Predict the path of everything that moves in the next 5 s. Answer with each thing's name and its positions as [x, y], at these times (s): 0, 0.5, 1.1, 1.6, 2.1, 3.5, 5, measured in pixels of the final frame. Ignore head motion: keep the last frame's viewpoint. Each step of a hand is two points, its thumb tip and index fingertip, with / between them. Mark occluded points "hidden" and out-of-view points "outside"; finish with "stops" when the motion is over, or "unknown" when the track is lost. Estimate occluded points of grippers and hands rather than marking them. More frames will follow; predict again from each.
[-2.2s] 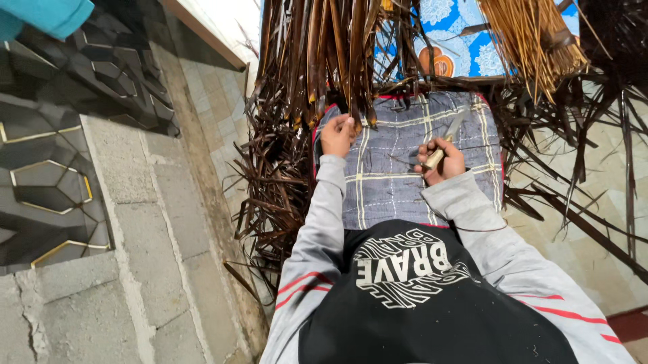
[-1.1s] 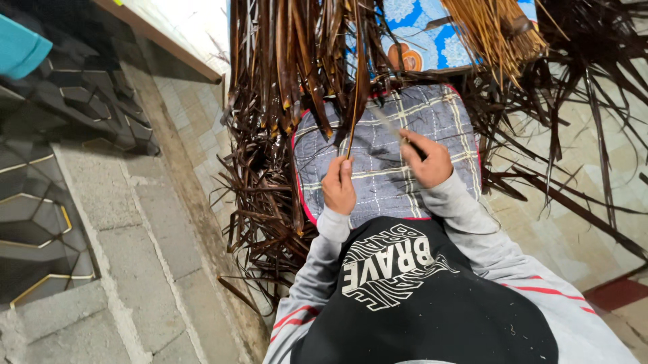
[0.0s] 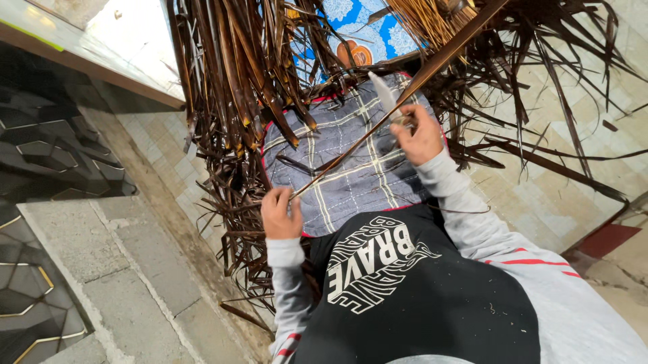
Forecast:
knife with wooden handle: [394, 110] [372, 135] [411, 104] [460, 85] [476, 83] [388, 146] [416, 123]
long brown palm leaflet with midrib: [420, 79] [441, 67] [431, 83] [436, 91] [438, 97] [378, 126] [352, 74]
left hand: [298, 196]/[293, 189] [340, 163]/[341, 158] [304, 177]/[305, 172] [266, 186]/[265, 184] [259, 188]/[258, 184] [321, 182]/[308, 170] [312, 176]/[304, 171]
right hand: [391, 125]/[400, 109] [371, 148]/[378, 132] [408, 116]/[418, 100] [458, 93]/[472, 80] [473, 90]/[489, 77] [378, 147]/[382, 133] [425, 115]/[409, 115]

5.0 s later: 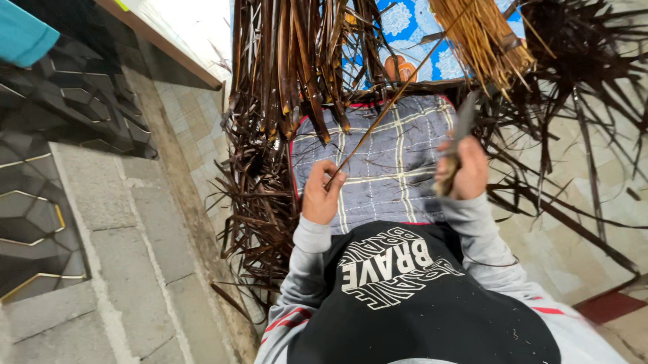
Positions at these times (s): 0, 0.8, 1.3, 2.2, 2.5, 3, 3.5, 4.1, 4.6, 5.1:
knife with wooden handle: [456, 145] [404, 173] [394, 174] [398, 162] [398, 174] [393, 179] [397, 188] [390, 184] stops
long brown palm leaflet with midrib: [405, 86] [420, 118] [449, 102] [417, 88] [464, 101] [453, 100] [458, 101] [448, 105] [427, 95] [442, 115]
left hand: [343, 174]/[336, 168] [370, 166]/[375, 164] [373, 168]/[382, 171] [370, 126]/[376, 120] [383, 156]/[382, 146] [371, 151]/[372, 142] [373, 155]/[373, 146] [370, 163]/[367, 153] [352, 144]/[353, 135] [366, 157]/[371, 157]
right hand: [467, 139]/[450, 136] [401, 175]/[396, 158] [390, 182]/[380, 153] [396, 157]/[394, 126] [394, 164]/[389, 133] [389, 164]/[379, 136] [391, 168]/[377, 142] [383, 162]/[370, 143] [382, 171]/[373, 148] [385, 172]/[376, 152]

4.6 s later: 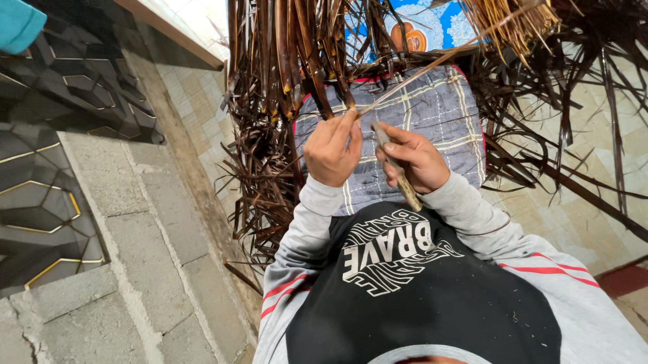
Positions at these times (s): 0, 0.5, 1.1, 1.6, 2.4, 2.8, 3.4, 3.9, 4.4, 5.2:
knife with wooden handle: [394, 165] [395, 165] [397, 166] [394, 164] [398, 166] [420, 151] [401, 171] [408, 176] [414, 165] [395, 178]
long brown palm leaflet with midrib: [435, 63] [452, 84] [442, 84] [470, 88] [456, 91] [429, 87] [454, 89] [442, 95] [433, 94] [444, 88]
left hand: [354, 120]/[356, 110] [370, 134]/[375, 133] [372, 135]/[375, 131] [374, 143]/[377, 144] [374, 145]/[379, 150] [370, 150]/[373, 150] [373, 143]/[377, 138] [369, 149]/[375, 139] [362, 158]/[366, 151] [364, 145]/[364, 138]
right hand: [387, 148]/[378, 123] [390, 149]/[381, 127] [393, 143]/[385, 129] [390, 153]/[387, 142] [388, 154]/[387, 132] [411, 126]/[406, 109] [386, 155]/[376, 132] [391, 146]/[380, 128] [405, 130]/[398, 117] [377, 155]/[367, 134]

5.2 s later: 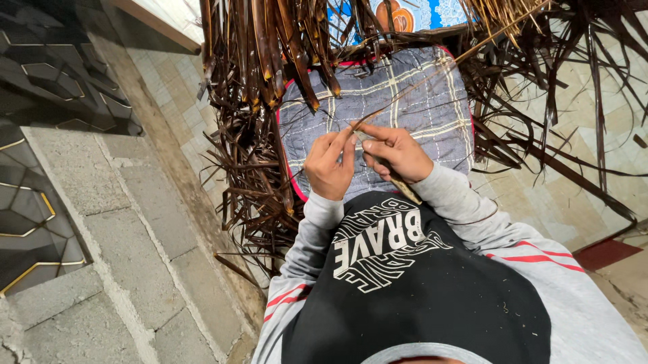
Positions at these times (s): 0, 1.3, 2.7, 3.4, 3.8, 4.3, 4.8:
knife with wooden handle: [385, 169] [385, 171] [408, 157] [395, 164] [414, 152] [399, 165] [396, 166]
long brown palm leaflet with midrib: [435, 73] [439, 76] [439, 75] [445, 56] [436, 69] [444, 68] [421, 61]
left hand: [353, 135]/[352, 128] [343, 142]/[350, 139] [327, 155]/[332, 151] [371, 126]/[374, 120] [361, 136]/[364, 128] [357, 140]/[362, 134] [356, 145]/[360, 139]
right hand: [366, 145]/[355, 123] [364, 147]/[352, 124] [399, 121]/[384, 102] [386, 130]/[376, 108] [402, 113]/[393, 94] [385, 132]/[373, 116] [377, 138]/[367, 121]

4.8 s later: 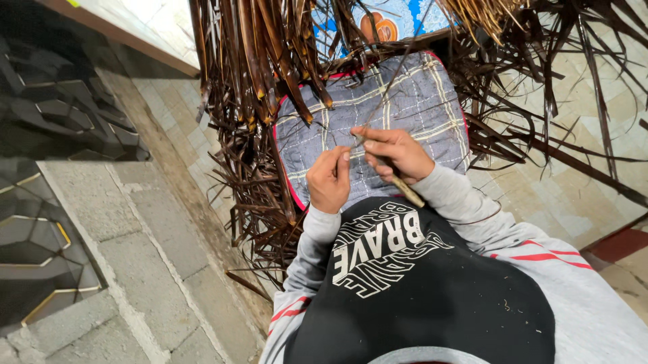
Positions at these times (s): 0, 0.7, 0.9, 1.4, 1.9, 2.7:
knife with wooden handle: [387, 171] [396, 169] [415, 147] [385, 175] [405, 159] [395, 170]
long brown palm leaflet with midrib: [400, 69] [415, 78] [429, 68] [386, 106] [382, 93] [385, 104]
left hand: [346, 153]/[350, 147] [343, 159]/[348, 153] [335, 165]/[338, 161] [348, 148]/[350, 142] [339, 157]/[341, 154] [349, 156]/[352, 149]
right hand: [366, 145]/[355, 129] [376, 140]/[360, 125] [403, 106]/[397, 89] [367, 148]/[353, 134] [389, 119]/[379, 104] [373, 139]/[366, 137]

